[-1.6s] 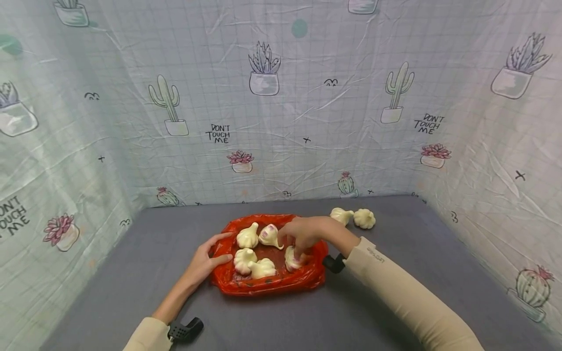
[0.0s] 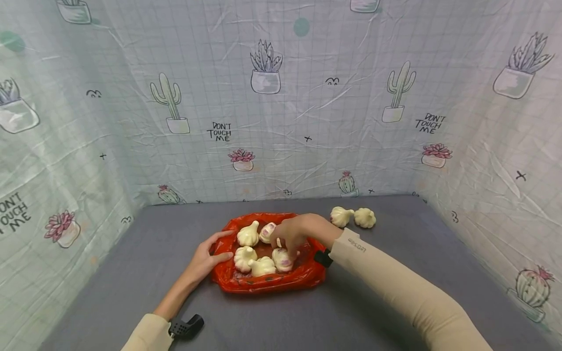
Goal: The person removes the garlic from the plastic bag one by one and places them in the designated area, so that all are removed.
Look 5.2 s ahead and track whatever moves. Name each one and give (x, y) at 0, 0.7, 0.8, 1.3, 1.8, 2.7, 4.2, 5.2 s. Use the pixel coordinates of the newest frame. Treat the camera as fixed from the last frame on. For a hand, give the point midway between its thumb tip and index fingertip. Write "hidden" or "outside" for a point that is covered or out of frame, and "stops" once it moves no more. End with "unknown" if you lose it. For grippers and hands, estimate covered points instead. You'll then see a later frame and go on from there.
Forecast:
white garlic bulb: (283, 259) (282, 261) (282, 261) (281, 260) (280, 260) (281, 256) (293, 236) (327, 222)
right hand: (281, 259) (276, 261) (276, 261) (275, 262) (275, 260) (279, 253) (297, 228) (331, 217)

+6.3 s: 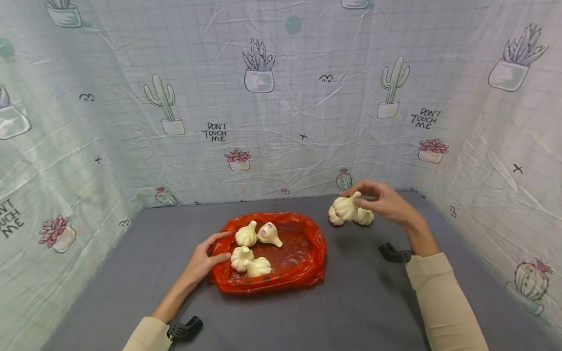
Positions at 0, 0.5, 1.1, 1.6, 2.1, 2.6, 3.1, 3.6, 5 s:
white garlic bulb: (345, 208) (356, 204) (371, 199) (379, 198) (385, 197) (388, 197) (388, 204) (386, 210) (386, 214)
right hand: (349, 200) (360, 195) (376, 190) (383, 190) (390, 189) (393, 189) (393, 194) (390, 200) (388, 204)

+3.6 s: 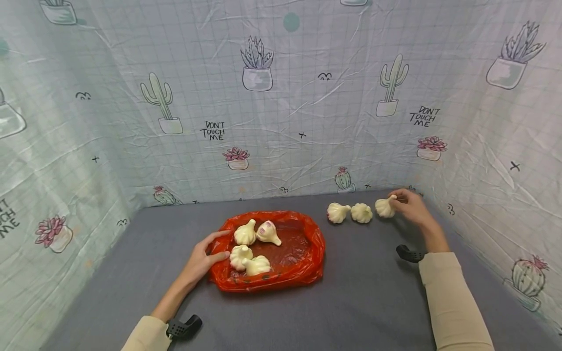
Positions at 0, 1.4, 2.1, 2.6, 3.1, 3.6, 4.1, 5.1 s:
right hand: (389, 198) (387, 202) (386, 203) (388, 201) (390, 194) (387, 187) (381, 181) (358, 184)

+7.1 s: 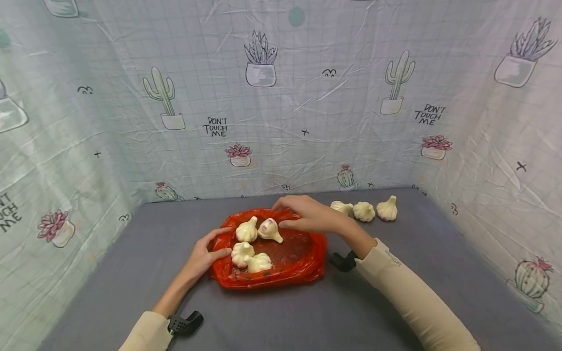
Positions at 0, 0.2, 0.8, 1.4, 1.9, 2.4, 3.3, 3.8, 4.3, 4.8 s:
white garlic bulb: (259, 263) (259, 263) (259, 263) (260, 263) (260, 264) (261, 261) (263, 255) (266, 245) (271, 236) (283, 229)
right hand: (273, 220) (262, 231) (251, 257) (247, 263) (249, 265) (250, 263) (253, 253) (257, 243) (262, 233) (276, 225)

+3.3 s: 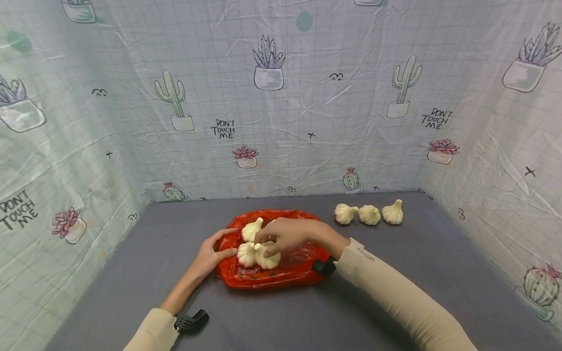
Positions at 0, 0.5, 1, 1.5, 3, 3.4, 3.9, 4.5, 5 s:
white garlic bulb: (268, 255) (271, 246) (277, 237) (289, 230) (321, 228) (327, 224) (337, 217) (348, 211) (358, 206)
right hand: (258, 254) (263, 244) (268, 234) (282, 226) (318, 222) (324, 218) (335, 213) (348, 206) (356, 200)

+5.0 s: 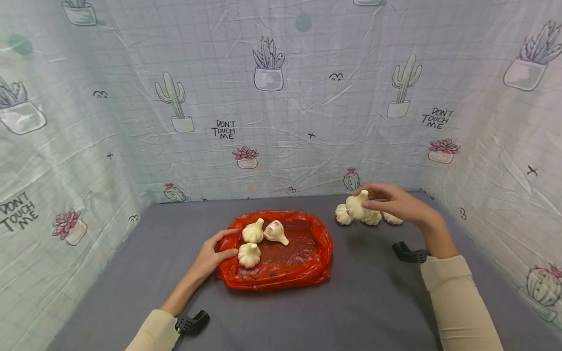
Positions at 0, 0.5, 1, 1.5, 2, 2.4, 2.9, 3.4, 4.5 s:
white garlic bulb: (358, 207) (367, 202) (372, 201) (378, 200) (383, 198) (391, 197) (403, 197) (411, 197) (422, 203)
right hand: (356, 200) (366, 197) (372, 195) (378, 194) (384, 192) (391, 191) (405, 190) (413, 191) (422, 196)

